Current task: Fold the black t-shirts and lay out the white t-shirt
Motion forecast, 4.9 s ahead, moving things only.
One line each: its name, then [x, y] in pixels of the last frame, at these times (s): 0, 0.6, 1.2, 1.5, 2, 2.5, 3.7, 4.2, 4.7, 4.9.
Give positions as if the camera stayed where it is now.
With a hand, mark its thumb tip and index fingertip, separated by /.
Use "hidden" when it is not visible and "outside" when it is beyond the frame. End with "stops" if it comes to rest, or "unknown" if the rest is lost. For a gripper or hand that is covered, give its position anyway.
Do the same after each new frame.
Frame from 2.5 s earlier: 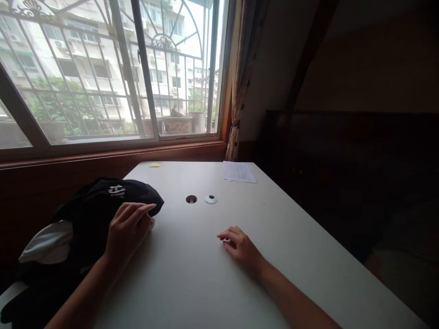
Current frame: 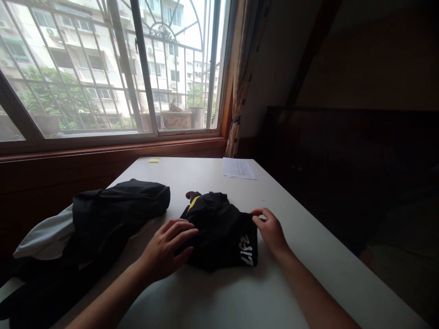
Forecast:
black t-shirt with yellow and white print: [216, 233] [226, 233] [226, 231] [234, 223] [223, 229] [221, 230] [217, 255] [209, 266] [224, 268] [228, 268]
left hand: [191, 248]/[199, 233] [198, 263]/[202, 257] [193, 265]/[197, 257] [174, 228]/[178, 230] [140, 208]/[137, 204] [161, 222]/[161, 223] [189, 242]/[195, 246] [179, 242]/[184, 237] [168, 293]/[168, 288] [177, 295]/[170, 304]
right hand: [255, 216]/[252, 215] [230, 248]/[225, 230] [255, 212]/[255, 215] [288, 202]/[289, 202] [294, 203]/[296, 204] [253, 221]/[252, 221] [254, 226]/[246, 219] [263, 225]/[250, 222] [284, 216]/[276, 210] [259, 217]/[254, 210]

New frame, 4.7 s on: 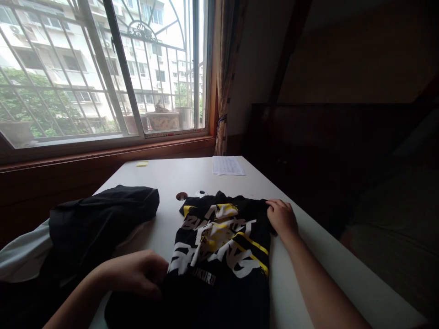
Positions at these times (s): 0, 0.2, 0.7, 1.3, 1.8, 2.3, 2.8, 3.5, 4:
black t-shirt with yellow and white print: [216, 265] [220, 264] [219, 265] [210, 267] [207, 266] [214, 265] [216, 262] stops
pile of black and white t-shirts: [71, 243] [71, 243] [71, 243] [71, 243] [71, 243] [71, 243] [71, 243] [76, 238] [80, 238]
left hand: [158, 297]/[158, 292] [166, 297]/[160, 308] [171, 238]/[179, 224] [164, 237]/[171, 231] [153, 237]/[162, 234] [160, 231]/[163, 231] [159, 225]/[165, 219] [121, 193]/[117, 189] [113, 207]/[113, 193]
right hand: [270, 208]/[263, 203] [247, 212]/[243, 205] [232, 231]/[227, 216] [224, 240]/[218, 222] [243, 218]/[242, 208] [263, 211]/[258, 205] stops

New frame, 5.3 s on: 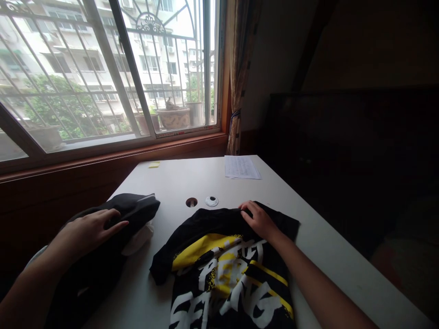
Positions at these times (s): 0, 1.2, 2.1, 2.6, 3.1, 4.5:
black t-shirt with yellow and white print: [228, 271] [227, 274] [223, 275] [222, 276] [229, 273] [207, 236]
pile of black and white t-shirts: [99, 245] [85, 250] stops
right hand: [244, 212]/[242, 213] [247, 246]/[238, 246] [245, 247]/[235, 238] [211, 240]/[204, 223] [248, 195]/[243, 192] [269, 221]/[273, 205]

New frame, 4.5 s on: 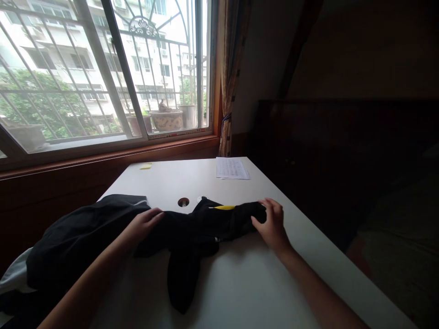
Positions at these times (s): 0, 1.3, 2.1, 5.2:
black t-shirt with yellow and white print: [199, 233] [211, 270] [202, 230] [213, 290]
left hand: [165, 215]/[166, 217] [137, 209]/[140, 206] [169, 325]/[188, 288] outside
right hand: [255, 216]/[259, 201] [271, 186]/[280, 190] [238, 257]/[234, 240] [267, 272]/[264, 272]

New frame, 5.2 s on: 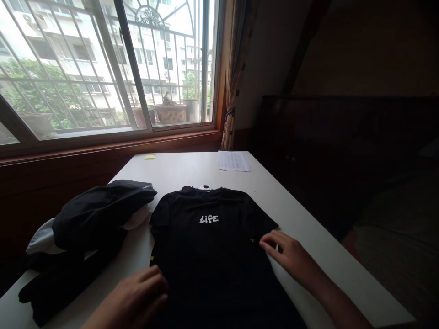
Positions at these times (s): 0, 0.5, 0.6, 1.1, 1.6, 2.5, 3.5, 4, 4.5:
black t-shirt with yellow and white print: [214, 258] [212, 251] [212, 249] stops
left hand: [164, 294]/[168, 296] [161, 225]/[169, 219] [154, 220]/[163, 217] [155, 212]/[155, 213] [185, 197]/[183, 193] [179, 190]/[177, 192] [189, 193]/[191, 191] [189, 189]/[190, 189] [190, 190]/[189, 184]
right hand: [263, 244]/[260, 246] [266, 214]/[260, 206] [268, 214]/[261, 207] [272, 201]/[263, 197] [225, 194]/[228, 192] [224, 188]/[225, 186] [222, 193]/[219, 193] [221, 188]/[218, 186] [225, 185]/[224, 187]

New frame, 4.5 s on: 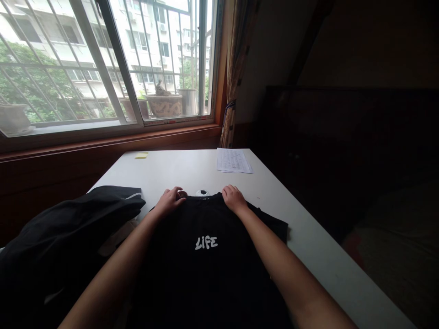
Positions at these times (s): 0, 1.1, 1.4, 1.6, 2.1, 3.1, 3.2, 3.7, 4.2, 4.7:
left hand: [184, 199]/[183, 190] [169, 193]/[171, 191] [196, 203]/[201, 199] [215, 213]/[217, 201] [211, 207]/[212, 196] unknown
right hand: [224, 191]/[223, 194] [229, 191]/[229, 190] [220, 200]/[217, 195] [221, 202]/[218, 194] [268, 205]/[264, 200] [276, 207]/[282, 200] [270, 215]/[277, 202] [275, 217]/[273, 204] [272, 215]/[270, 208] [272, 241]/[275, 244]

